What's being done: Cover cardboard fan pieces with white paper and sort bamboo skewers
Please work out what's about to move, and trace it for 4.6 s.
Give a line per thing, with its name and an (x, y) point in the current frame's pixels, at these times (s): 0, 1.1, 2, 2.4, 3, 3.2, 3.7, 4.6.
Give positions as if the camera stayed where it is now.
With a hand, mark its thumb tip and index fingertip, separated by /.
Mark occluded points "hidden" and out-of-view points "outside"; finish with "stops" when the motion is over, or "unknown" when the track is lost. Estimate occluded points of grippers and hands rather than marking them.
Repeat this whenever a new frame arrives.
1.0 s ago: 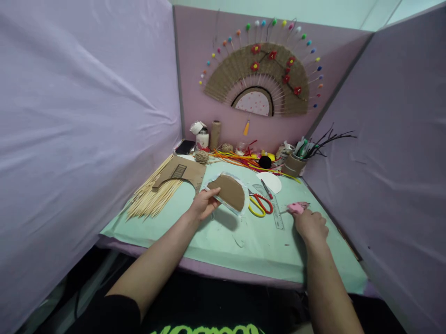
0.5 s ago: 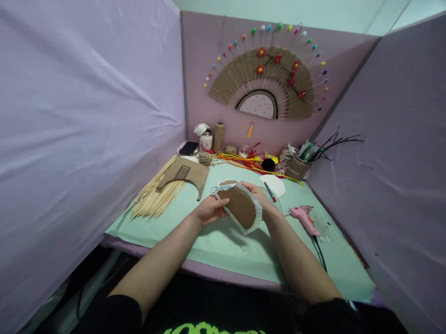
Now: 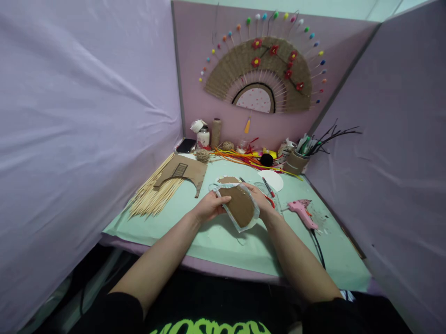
cardboard semicircle edged with white paper: (238, 205) (239, 214) (238, 211) (238, 212) (237, 214) (233, 202) (225, 190) (229, 194)
left hand: (233, 198)/(235, 189) (236, 206)/(240, 198) (234, 200)/(236, 193) (235, 202)/(237, 195) (236, 203)/(237, 196) (231, 192)/(230, 186) (220, 183)/(220, 177) (223, 186)/(224, 180)
right hand: (238, 186)/(233, 188) (240, 186)/(241, 196) (242, 185)/(245, 198) (245, 183)/(244, 198) (243, 183)/(241, 192) (253, 179)/(249, 179) (243, 183)/(244, 180) (242, 183)/(239, 184)

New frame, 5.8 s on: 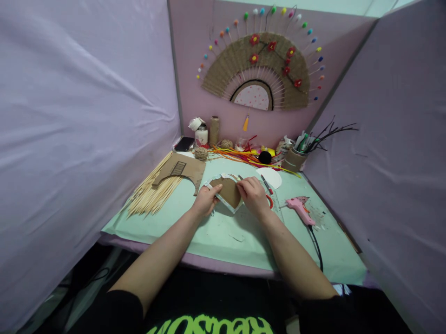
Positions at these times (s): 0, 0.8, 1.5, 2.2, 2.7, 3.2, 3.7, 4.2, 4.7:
cardboard semicircle edged with white paper: (227, 193) (229, 196) (230, 196) (223, 188) (213, 180) (215, 180) (219, 183) stops
pink hot glue gun: (299, 206) (299, 206) (299, 206) (299, 206) (299, 206) (304, 201) (272, 195) (259, 196) (258, 196)
left hand: (224, 184)/(224, 179) (226, 186)/(227, 181) (227, 187)/(229, 181) (223, 184)/(223, 179) (211, 178)/(212, 173) (215, 180)/(216, 174) (221, 183)/(218, 174) (223, 185)/(222, 176) (223, 185)/(222, 176)
right hand: (238, 185)/(236, 188) (239, 184)/(239, 189) (242, 180)/(239, 192) (247, 175)/(237, 185) (294, 191)/(299, 190) (299, 201)/(305, 203) (272, 200)/(261, 202) (260, 202)/(251, 206) (260, 202)/(251, 206)

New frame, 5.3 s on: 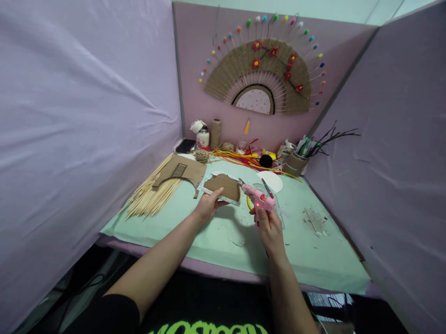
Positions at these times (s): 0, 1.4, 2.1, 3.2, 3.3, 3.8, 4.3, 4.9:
cardboard semicircle edged with white paper: (222, 187) (219, 184) (219, 185) (217, 184) stops
pink hot glue gun: (259, 200) (258, 205) (259, 206) (255, 209) stops
left hand: (223, 187)/(223, 180) (219, 185)/(217, 177) (221, 185)/(219, 178) (218, 184)/(216, 176) (218, 184)/(216, 176) (218, 184)/(215, 176) stops
right hand: (259, 207)/(252, 213) (257, 210)/(251, 219) (259, 211)/(252, 223) (256, 215)/(251, 229) (256, 215)/(251, 229) (256, 217)/(252, 232) stops

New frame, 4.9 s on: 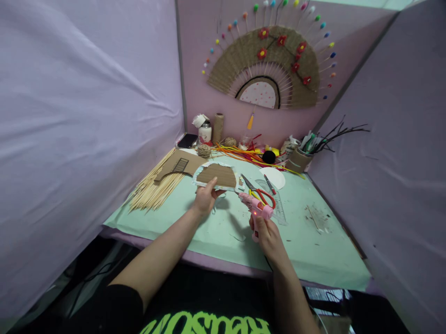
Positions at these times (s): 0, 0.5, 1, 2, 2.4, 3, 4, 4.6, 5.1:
cardboard semicircle edged with white paper: (217, 177) (217, 177) (217, 177) (217, 178) (213, 174) (218, 175) (226, 183) (223, 182) (225, 180)
pink hot glue gun: (256, 208) (258, 206) (259, 206) (257, 208) (272, 207) hidden (304, 210) stops
left hand: (218, 177)/(214, 169) (218, 177)/(214, 170) (219, 178)/(215, 169) (218, 177)/(214, 170) (212, 174)/(212, 168) (214, 176)/(219, 171) (224, 183)/(227, 178) (225, 183)/(225, 177) (221, 180)/(224, 175)
right hand: (256, 214)/(254, 228) (258, 213)/(253, 227) (260, 212)/(254, 227) (258, 214)/(255, 228) (267, 212)/(269, 219) (283, 186)/(283, 180) (255, 187)/(236, 169) (231, 202)/(235, 169) (241, 177)/(236, 181)

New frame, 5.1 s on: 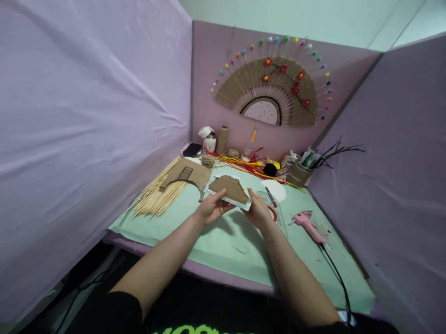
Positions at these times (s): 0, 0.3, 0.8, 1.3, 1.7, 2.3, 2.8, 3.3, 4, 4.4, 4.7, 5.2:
cardboard semicircle edged with white paper: (229, 190) (228, 189) (227, 189) (223, 183) (224, 185) (223, 184) (225, 187) (222, 185) (220, 186) stops
left hand: (226, 190)/(229, 186) (226, 189)/(228, 184) (228, 191)/(229, 184) (220, 185)/(222, 178) (223, 187)/(224, 179) (223, 186)/(223, 179) (227, 190)/(226, 181) (223, 185)/(222, 178) (231, 193)/(229, 185) (237, 199)/(236, 203) (235, 200)/(231, 207) (236, 201)/(232, 206)
right hand: (245, 188)/(240, 191) (240, 190)/(241, 192) (246, 192)/(248, 204) (245, 189)/(241, 199) (243, 192)/(240, 203) (252, 187)/(242, 199) (243, 191)/(244, 204) (238, 194)/(238, 203) (243, 192)/(239, 202) (240, 197)/(233, 205) (238, 204)/(233, 207) (234, 202)/(232, 207)

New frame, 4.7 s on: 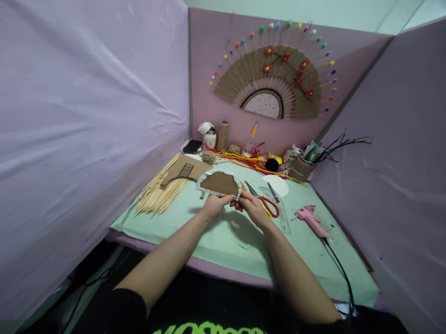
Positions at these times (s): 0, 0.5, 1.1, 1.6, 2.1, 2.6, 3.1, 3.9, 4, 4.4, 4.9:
cardboard semicircle edged with white paper: (220, 185) (220, 184) (223, 185) (223, 184) (224, 186) (227, 189) (230, 191) (229, 189) (228, 188) (226, 187) (236, 190)
left hand: (237, 196)/(233, 203) (237, 197)/(233, 202) (234, 192)/(236, 195) (234, 190)/(235, 190) (237, 193)/(239, 192) (240, 196)/(240, 192) (242, 200)/(241, 197) (240, 195)/(240, 193) (240, 195)/(240, 193) (238, 192)/(239, 191) (213, 173)/(224, 180)
right hand: (239, 200)/(234, 203) (236, 198)/(233, 203) (230, 204)/(232, 205) (236, 195)/(238, 202) (239, 191)/(240, 205) (244, 188)/(245, 199) (246, 187)/(245, 197) (253, 184)/(241, 194) (249, 185)/(241, 196) (249, 184)/(239, 195) (249, 188)/(252, 198)

